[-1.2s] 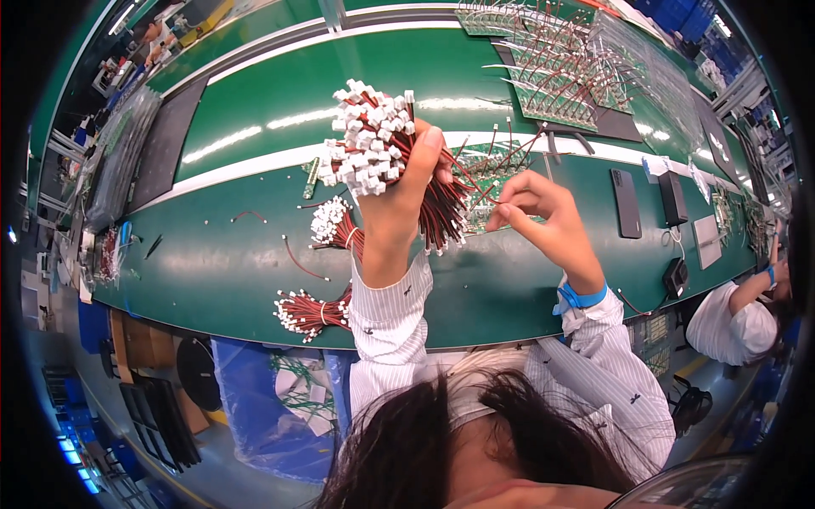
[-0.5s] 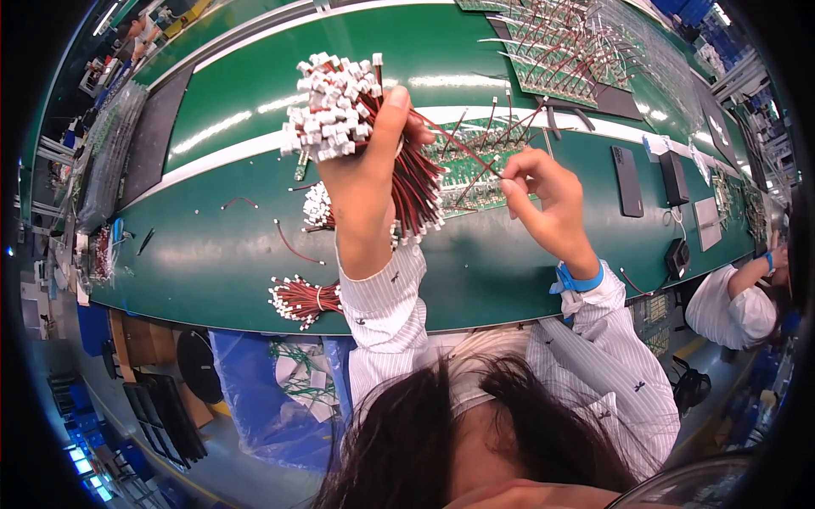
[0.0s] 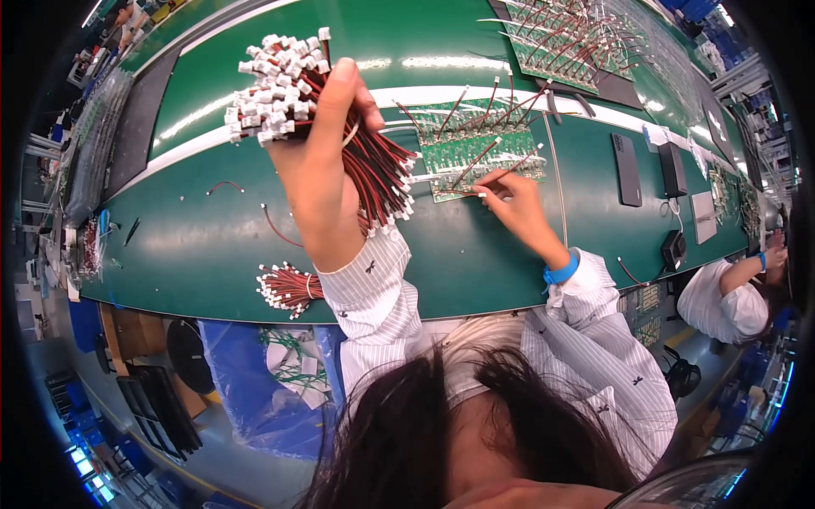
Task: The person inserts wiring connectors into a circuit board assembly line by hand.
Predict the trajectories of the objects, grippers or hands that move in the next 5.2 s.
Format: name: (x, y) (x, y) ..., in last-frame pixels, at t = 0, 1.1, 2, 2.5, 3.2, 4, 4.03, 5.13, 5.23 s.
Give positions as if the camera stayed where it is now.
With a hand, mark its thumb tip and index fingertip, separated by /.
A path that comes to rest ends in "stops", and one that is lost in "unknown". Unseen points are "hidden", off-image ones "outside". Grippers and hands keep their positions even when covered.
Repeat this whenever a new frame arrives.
bundle of red-black wires with white connectors: (325, 125) (383, 122) (502, 142) (414, 120) (369, 116) (375, 115) (375, 115) (427, 124) (437, 129)
single red-black connector wire: (460, 192) (487, 175) (494, 169) (500, 165) stops
single red-black connector wire: hidden hidden (592, 159) (509, 195) (545, 164) (506, 189) (506, 189) (483, 202) (477, 206)
left hand: (348, 66)/(345, 82) (448, 101)/(432, 101) (552, 128)/(545, 136) (437, 68)/(440, 91) (380, 60)/(382, 75) (389, 58)/(394, 84) (388, 59)/(393, 84) (469, 84)/(463, 97) (481, 90)/(473, 103)
right hand: (480, 190)/(482, 187) (472, 195)/(474, 190) (697, 161)/(661, 145) (551, 230)/(540, 219) (505, 183)/(505, 182) (487, 189)/(484, 182) (487, 189)/(485, 182) (485, 199)/(479, 184) (483, 196)/(478, 183)

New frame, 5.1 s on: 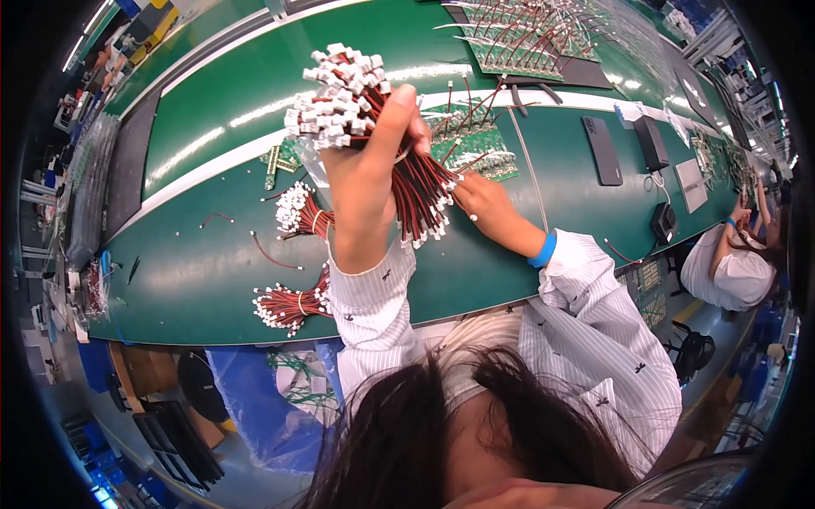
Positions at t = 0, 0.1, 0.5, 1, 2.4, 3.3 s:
bundle of red-black wires with white connectors: (376, 135) (386, 137) (375, 141) (373, 137) (450, 147) (461, 150)
single red-black connector wire: (461, 204) (457, 208) (471, 176) (472, 166) hidden hidden
left hand: (408, 92)/(406, 105) (419, 95)/(415, 108) (414, 96)/(411, 108) (408, 94)/(405, 107) (500, 136)/(492, 135) (500, 132)/(492, 139)
right hand: (463, 200)/(455, 186) (461, 197)/(454, 185) (478, 188)/(471, 181) (459, 183)/(462, 181) (539, 120)/(532, 114) (635, 121)/(593, 114)

